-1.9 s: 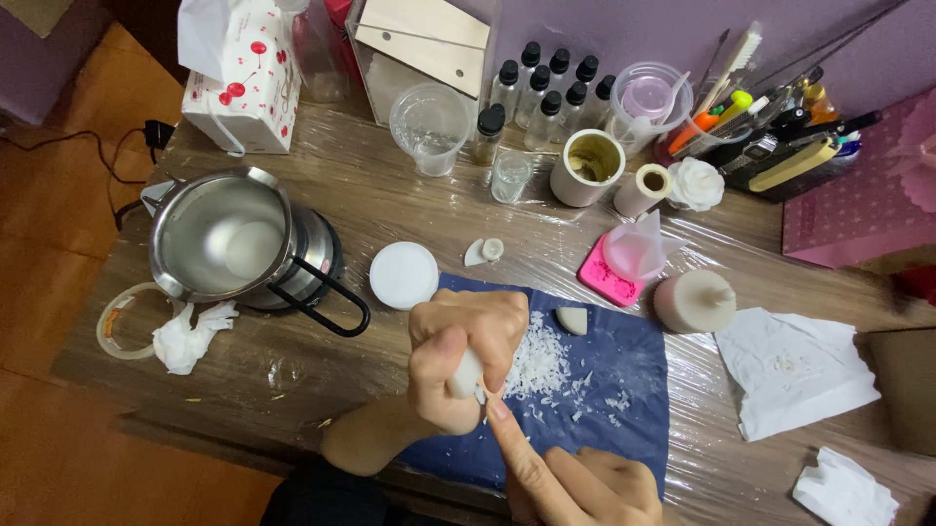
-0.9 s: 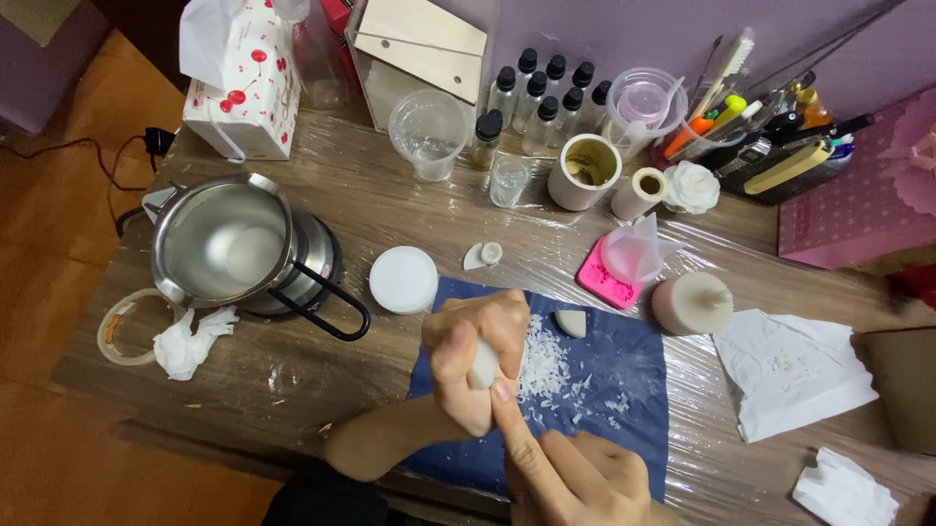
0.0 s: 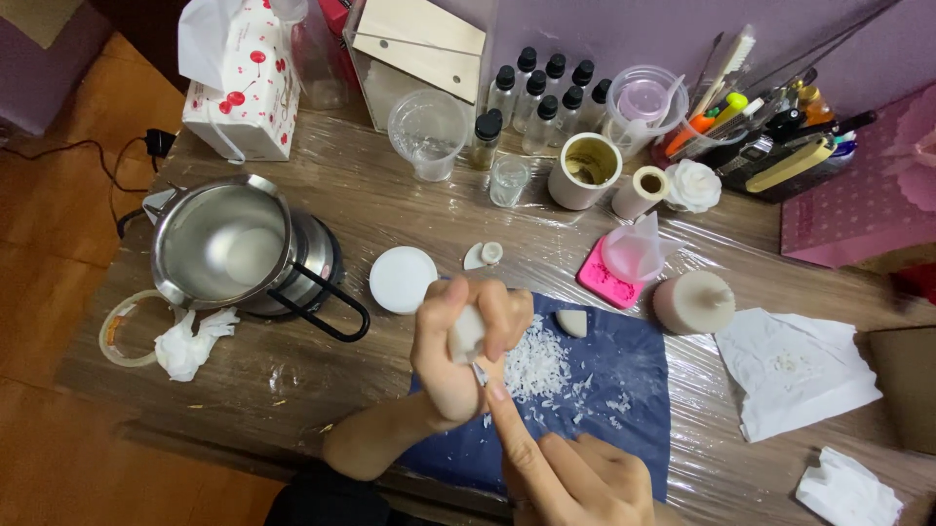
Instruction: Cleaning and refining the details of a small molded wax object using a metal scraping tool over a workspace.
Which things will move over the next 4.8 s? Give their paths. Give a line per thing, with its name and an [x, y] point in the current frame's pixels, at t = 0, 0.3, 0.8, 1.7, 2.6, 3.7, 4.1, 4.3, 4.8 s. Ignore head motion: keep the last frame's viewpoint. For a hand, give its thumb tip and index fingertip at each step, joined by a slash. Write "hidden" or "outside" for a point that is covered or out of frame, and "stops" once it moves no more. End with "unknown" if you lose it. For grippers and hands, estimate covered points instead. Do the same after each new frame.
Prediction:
small white molded wax piece: [467, 332] [476, 355] [468, 359] [463, 374] [457, 297] [474, 344] [471, 349] [467, 352] [452, 373]
thin metal scraping tool: [481, 377] [486, 384] [479, 398] hidden [491, 379] [487, 391] [485, 391] [484, 393] [475, 402]
left hand: [458, 282]/[484, 354] [479, 313]/[496, 377] [463, 319]/[491, 380] [440, 343]/[496, 385] [445, 252]/[477, 314] [478, 300]/[506, 372] [473, 308]/[501, 383] [455, 313]/[494, 374] [429, 335]/[489, 389]
right hand: [523, 432]/[499, 385] [535, 437]/[494, 390] [531, 443]/[492, 407] [517, 438]/[489, 398] [519, 427]/[506, 376] [519, 426]/[495, 381] [516, 425]/[494, 383] [514, 419]/[493, 382] [523, 426]/[488, 396]

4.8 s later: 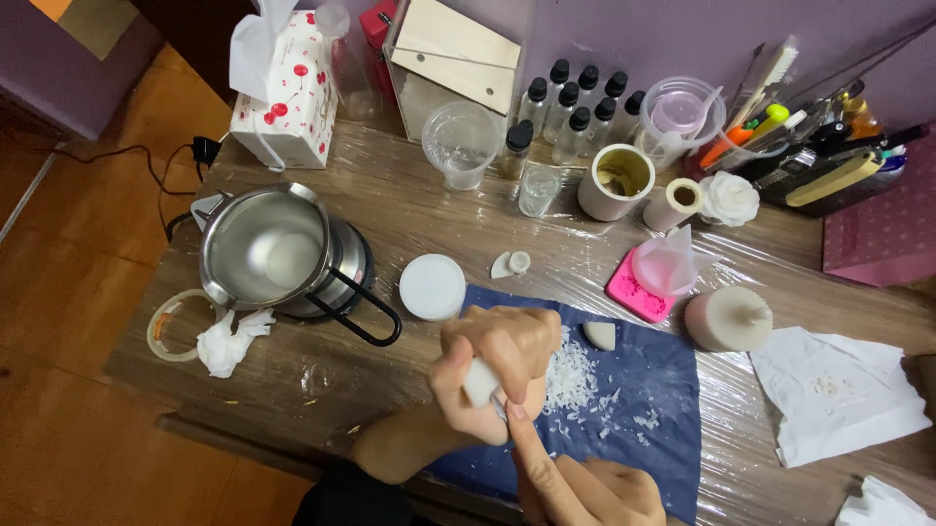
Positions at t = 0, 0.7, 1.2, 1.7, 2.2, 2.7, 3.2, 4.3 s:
small white molded wax piece: [480, 381] [495, 395] [505, 383] [503, 372] [484, 317] [523, 343] [508, 319] [504, 334]
thin metal scraping tool: [500, 411] hidden hidden [515, 397] [540, 396] [643, 410] [587, 394] [527, 372]
left hand: [459, 343]/[516, 398] [482, 354]/[531, 409] [489, 350]/[538, 402] [490, 331]/[532, 390] [469, 282]/[514, 339] [569, 370]/[553, 377] [487, 281]/[565, 290] [430, 326]/[558, 345]
right hand: [547, 437]/[513, 406] [544, 429]/[519, 404] [546, 435]/[522, 400] [534, 433]/[528, 395] [574, 426]/[553, 391] [647, 421]/[647, 387] [660, 429]/[600, 380] [550, 408]/[534, 370]

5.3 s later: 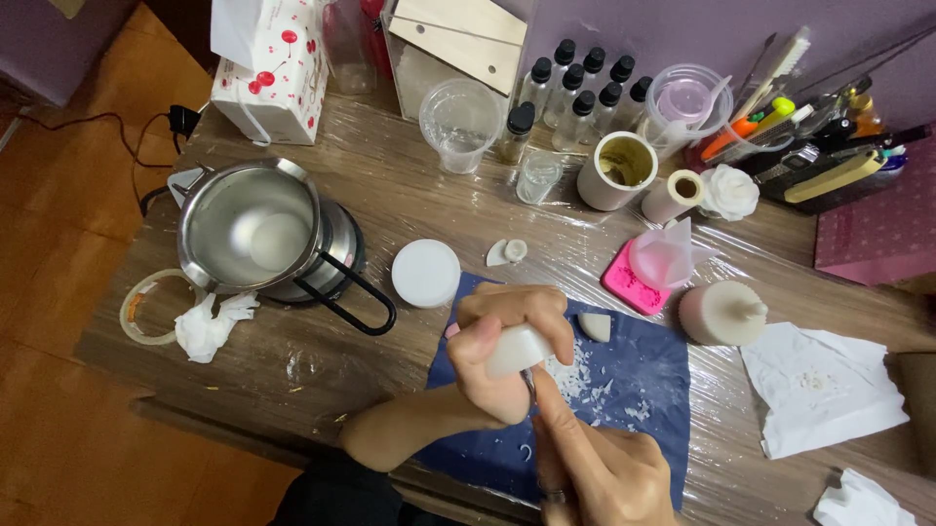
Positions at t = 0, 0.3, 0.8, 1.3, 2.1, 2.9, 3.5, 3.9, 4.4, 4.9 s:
small white molded wax piece: [516, 349] [536, 366] [522, 330] [518, 351] [535, 361] [514, 301] [548, 340] [546, 351] [552, 363] [558, 360]
thin metal scraping tool: [529, 384] [545, 398] [531, 379] [523, 382] hidden [534, 336] [542, 372] [537, 383] [541, 395] [544, 386]
left hand: [493, 319]/[562, 362] [511, 334]/[580, 377] [499, 298]/[562, 349] [504, 322]/[561, 365] [524, 337]/[574, 369] [500, 265]/[557, 311] [540, 312]/[574, 354] [535, 325]/[573, 363] [538, 337]/[576, 376] [548, 326]/[589, 373]
right hand: [579, 455]/[538, 375] [563, 432]/[554, 378] [555, 435]/[539, 369] [573, 458]/[530, 373] [564, 452]/[532, 377] [566, 382]/[544, 332] [573, 427]/[555, 365] [566, 430]/[551, 375] [580, 438]/[552, 382] [575, 447]/[559, 374]

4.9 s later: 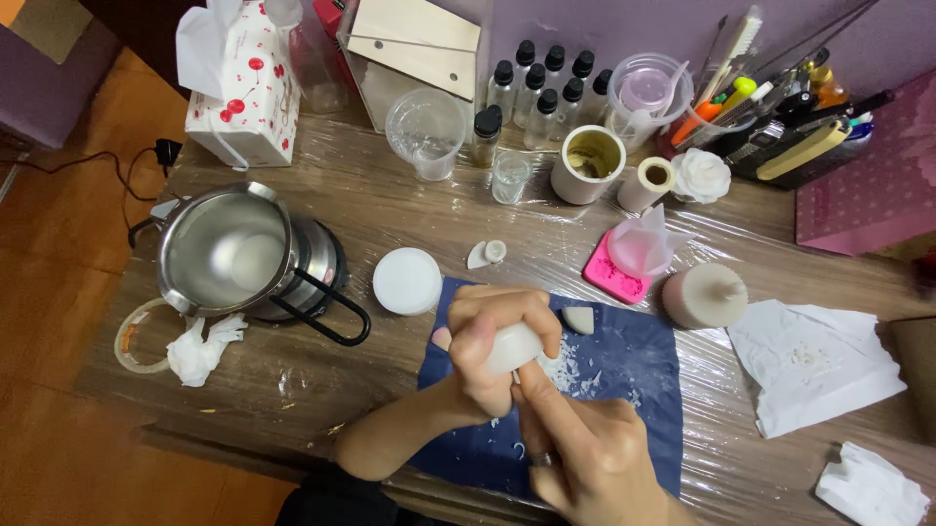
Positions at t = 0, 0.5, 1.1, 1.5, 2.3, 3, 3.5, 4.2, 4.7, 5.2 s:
small white molded wax piece: [512, 348] [518, 323] [520, 324] [532, 312] [540, 354] [546, 348] [587, 336] [564, 324] [541, 321] [525, 339]
thin metal scraping tool: [516, 377] [519, 366] [523, 352] [526, 343] [618, 371] [635, 386] [630, 396] [625, 407] [560, 382] [555, 366]
left hand: [493, 314]/[549, 359] [495, 294]/[552, 338] [550, 328]/[564, 332] [510, 289]/[560, 337] [608, 369]/[609, 364] [536, 318]/[622, 342] [578, 344]/[626, 302] [561, 309]/[612, 286] [533, 295]/[589, 324] [507, 364]/[578, 353]
right hand: [552, 434]/[528, 363] [531, 379]/[530, 346] [552, 390]/[534, 350] [537, 378]/[530, 344] [633, 370]/[624, 368] [652, 384]/[634, 371] [605, 369]/[595, 352] [578, 394]/[639, 416] [593, 398]/[569, 369] [589, 382]/[579, 351]

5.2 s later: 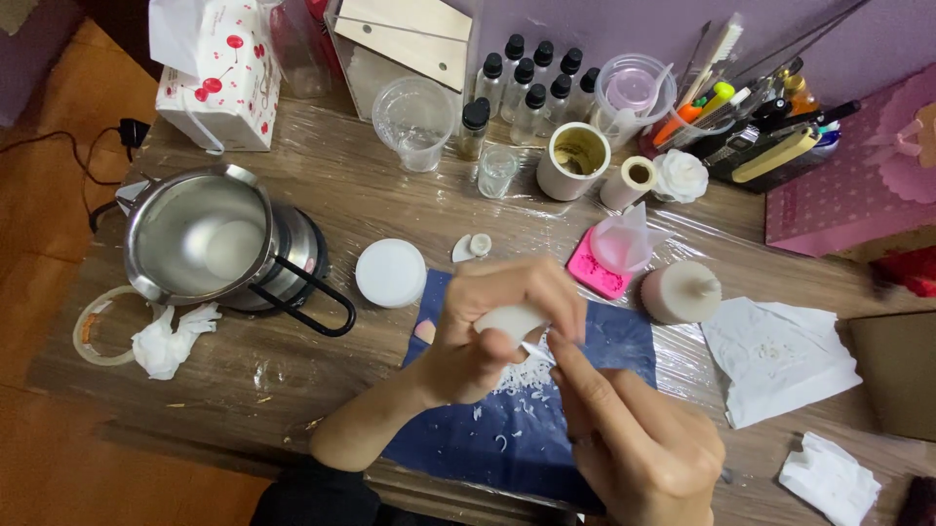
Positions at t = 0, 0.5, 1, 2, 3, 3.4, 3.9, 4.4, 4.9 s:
small white molded wax piece: [512, 321] [469, 328] [457, 336] [466, 335] [468, 334] [473, 339] [492, 350] [472, 313] [474, 309]
thin metal scraping tool: [538, 352] [496, 363] [491, 364] [479, 368] [476, 371] [488, 373] [491, 363] [495, 353] [490, 343]
left hand: [497, 344]/[563, 337] [475, 277]/[479, 342] [442, 267]/[476, 347] [430, 261]/[464, 291] [422, 246]/[456, 270] [436, 255]/[480, 272] [469, 253]/[489, 260] [474, 230]/[497, 219] [452, 223]/[491, 184]
right hand: [571, 369]/[562, 337] [541, 390]/[517, 348] [520, 387]/[507, 366] [502, 411]/[486, 359] [504, 416]/[487, 363] [522, 422]/[494, 367] [534, 435]/[505, 357] [536, 391]/[506, 343] [510, 383]/[495, 338]

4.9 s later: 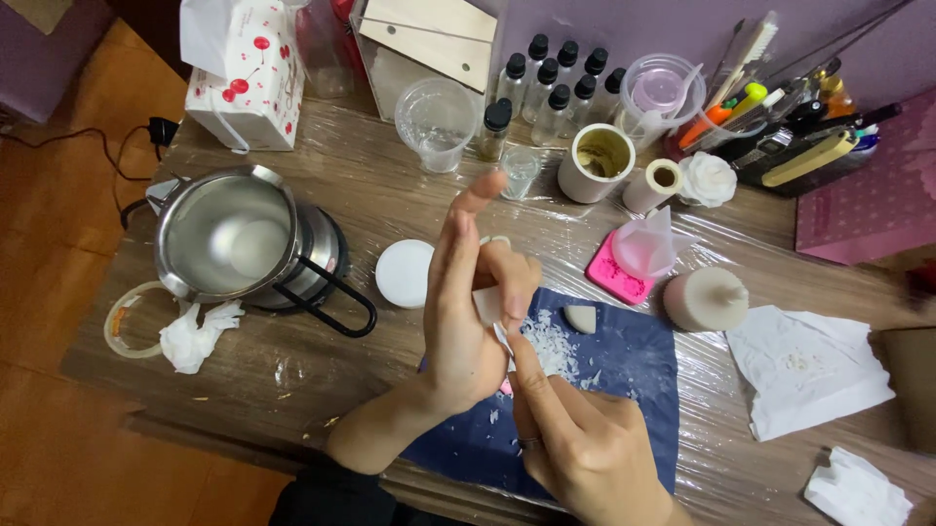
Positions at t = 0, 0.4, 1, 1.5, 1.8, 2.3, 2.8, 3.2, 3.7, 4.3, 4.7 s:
small white molded wax piece: [490, 307] [496, 301] [504, 294] [510, 289] [499, 277] [507, 324] [492, 315] [480, 330] [483, 320] [504, 341] hidden
thin metal scraping tool: [505, 342] [521, 356] [532, 338] [516, 311] [523, 329] [520, 357] [513, 366] [510, 379] [517, 369] stops
left hand: [469, 220]/[509, 182] [493, 230]/[530, 172] [517, 233]/[544, 189] [474, 202]/[505, 174] [473, 214]/[500, 182] [489, 255]/[540, 249] [483, 241]/[532, 234] [467, 249]/[514, 249] [469, 244]/[502, 216] [498, 257]/[516, 225] [503, 260]/[521, 227]
right hand: [524, 382]/[510, 337] [557, 419]/[526, 339] [555, 383]/[537, 325] [524, 345]/[522, 318] [535, 369]/[529, 327] [543, 401]/[531, 349] [532, 401]/[522, 353] [522, 396]/[515, 358] [530, 393]/[525, 350] [540, 401]/[525, 353] [542, 402]/[530, 351]

